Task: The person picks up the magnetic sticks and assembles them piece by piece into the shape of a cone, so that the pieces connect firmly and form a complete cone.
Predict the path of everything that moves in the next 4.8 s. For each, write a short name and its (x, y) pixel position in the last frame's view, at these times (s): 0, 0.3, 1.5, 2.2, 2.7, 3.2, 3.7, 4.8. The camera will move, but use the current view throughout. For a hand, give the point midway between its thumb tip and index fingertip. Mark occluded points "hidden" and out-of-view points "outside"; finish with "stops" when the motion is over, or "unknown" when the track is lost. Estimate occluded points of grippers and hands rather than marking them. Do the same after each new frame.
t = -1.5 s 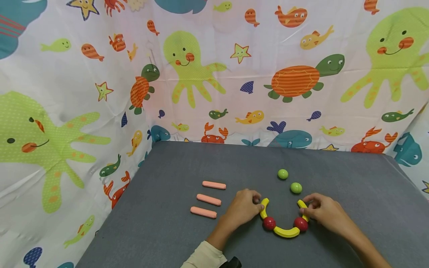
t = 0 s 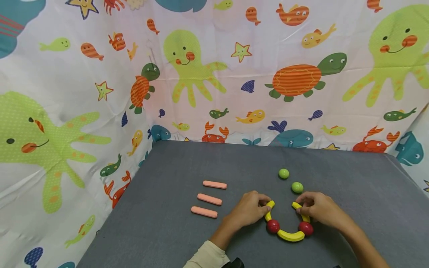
green magnetic ball: (284, 173) (284, 173) (284, 173) (284, 173) (281, 177) (279, 178) (276, 186) (284, 198)
left hand: (272, 204) (272, 204) (276, 179) (289, 172) (285, 178) (284, 176) (281, 186) (286, 196)

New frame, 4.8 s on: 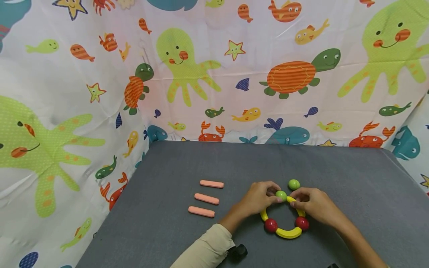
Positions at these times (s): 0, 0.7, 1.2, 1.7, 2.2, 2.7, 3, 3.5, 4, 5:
yellow curved magnetic stick: (298, 205) (297, 205) (297, 206) (296, 205) (296, 205) (298, 210) (297, 211) (294, 214) (289, 218) (283, 220)
yellow curved magnetic stick: (289, 234) (289, 234) (289, 234) (287, 231) (286, 231) (286, 231) (286, 231) (269, 225) (262, 205) (262, 200)
yellow curved magnetic stick: (264, 214) (264, 210) (264, 209) (268, 205) (267, 204) (267, 204) (267, 204) (268, 197) (281, 192) (285, 194)
red magnetic ball: (302, 223) (302, 223) (302, 223) (301, 223) (302, 223) (301, 223) (301, 222) (288, 229) (273, 218) (267, 214)
red magnetic ball: (271, 225) (271, 225) (271, 225) (269, 221) (269, 221) (269, 221) (269, 221) (260, 209) (267, 191) (271, 190)
green magnetic ball: (281, 196) (280, 196) (280, 196) (280, 197) (279, 197) (279, 197) (279, 196) (284, 198) (295, 203) (295, 209)
pink straight magnetic stick: (201, 211) (201, 211) (201, 211) (201, 211) (201, 211) (201, 211) (201, 211) (201, 213) (201, 213) (223, 190)
left hand: (282, 194) (271, 198) (269, 199) (272, 195) (272, 196) (254, 199) (233, 200) (210, 206) (205, 211) (227, 192)
right hand: (290, 200) (290, 201) (290, 201) (289, 201) (289, 201) (282, 196) (279, 195) (281, 196) (290, 201) (291, 205)

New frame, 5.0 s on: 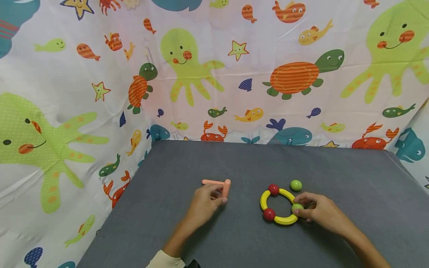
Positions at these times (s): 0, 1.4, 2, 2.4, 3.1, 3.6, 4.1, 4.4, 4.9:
yellow curved magnetic stick: (285, 220) (285, 219) (285, 220) (285, 220) (285, 219) (285, 220) (277, 219) (272, 218) (266, 217)
yellow curved magnetic stick: (263, 200) (263, 200) (263, 202) (263, 202) (263, 200) (263, 200) (262, 194) (261, 192) (261, 191)
red magnetic ball: (269, 214) (268, 214) (268, 214) (268, 214) (268, 214) (268, 214) (262, 208) (258, 206) (254, 202)
green magnetic ball: (297, 209) (296, 208) (296, 208) (297, 209) (296, 208) (296, 210) (293, 212) (288, 214) (284, 215)
pink straight magnetic stick: (226, 189) (270, 176) (277, 177) (277, 178) (277, 178) stops
left hand: (229, 192) (271, 181) (278, 180) (278, 180) (261, 185) (239, 188) (216, 186) (207, 190) (208, 195)
right hand: (293, 206) (293, 205) (293, 205) (293, 205) (292, 206) (295, 208) (290, 210) (288, 213) (283, 215)

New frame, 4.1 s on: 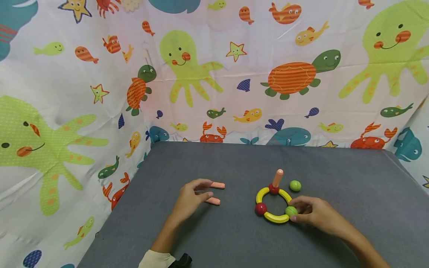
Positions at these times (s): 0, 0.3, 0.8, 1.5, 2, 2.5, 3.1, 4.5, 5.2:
yellow curved magnetic stick: (276, 219) (271, 218) (265, 217) stops
yellow curved magnetic stick: (286, 196) (285, 198) (283, 198) (283, 198) (283, 198) (284, 198) (283, 198) (283, 198) (286, 209)
red magnetic ball: (261, 208) (257, 206) (253, 203) stops
green magnetic ball: (292, 212) (287, 214) (283, 215) (283, 216) (283, 216) (283, 216) (283, 216) (282, 216) (281, 220)
pink straight magnetic stick: (212, 200) (209, 199) (209, 199) (211, 200) (215, 194) (231, 188) (249, 187) (255, 190) (255, 191)
left hand: (215, 187) (206, 191) (207, 196) (210, 199) (215, 197) (233, 194) (251, 192) (257, 198) (257, 199)
right hand: (289, 210) (287, 213) (282, 215) (282, 215) (283, 215) (283, 215) (282, 215) (280, 193) (276, 195)

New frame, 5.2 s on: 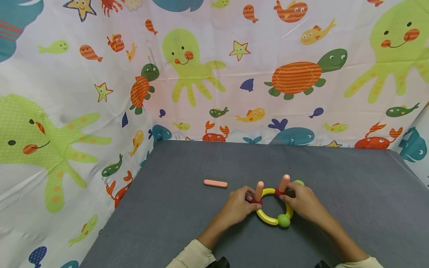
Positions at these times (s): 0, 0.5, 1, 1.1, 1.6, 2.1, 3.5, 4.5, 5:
yellow curved magnetic stick: (266, 219) (261, 215) (259, 207) (258, 204) (257, 195) (257, 196) (258, 192) stops
yellow curved magnetic stick: (268, 191) (274, 194) (278, 193) stops
yellow curved magnetic stick: (290, 209) (289, 218) (285, 220) (283, 219) (273, 216) stops
red magnetic ball: (257, 203) (259, 198) (263, 191) (264, 189) (270, 186) stops
red magnetic ball: (280, 193) (287, 201) (291, 204) (291, 204) (287, 209) stops
green magnetic ball: (284, 220) (276, 224) (269, 218) (267, 217) (257, 207) stops
pink straight magnetic stick: (284, 183) (290, 190) (293, 193) (293, 193) (290, 198) stops
pink straight magnetic stick: (259, 191) (265, 188) (270, 183) (270, 181) (273, 177) stops
pink straight magnetic stick: (216, 183) (216, 183) (216, 183) (216, 183) (216, 183) (216, 183) (216, 184) (218, 180) (235, 179)
left hand: (260, 199) (262, 195) (266, 190) (267, 188) (271, 184) (271, 184) (218, 178) (218, 180) (238, 185)
right hand: (279, 195) (284, 201) (288, 203) (288, 203) (286, 210) stops

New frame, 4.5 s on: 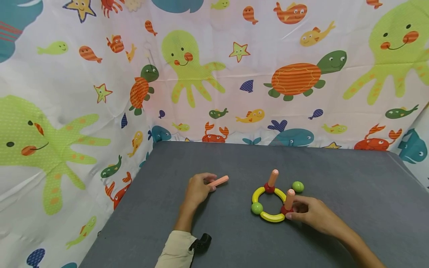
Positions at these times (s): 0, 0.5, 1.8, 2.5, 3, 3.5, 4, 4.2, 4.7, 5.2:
green magnetic ball: (298, 187) (298, 187) (298, 187) (298, 187) (298, 186) (296, 186) (297, 187) (295, 182) (287, 172) (277, 171)
pink straight magnetic stick: (218, 182) (234, 181) (261, 195) (262, 194) stops
left hand: (218, 181) (237, 186) (264, 198) (265, 198) stops
right hand: (285, 210) (285, 210) (286, 210) (290, 204) (294, 187) (292, 186) (294, 186) (293, 182) (287, 170) (278, 169)

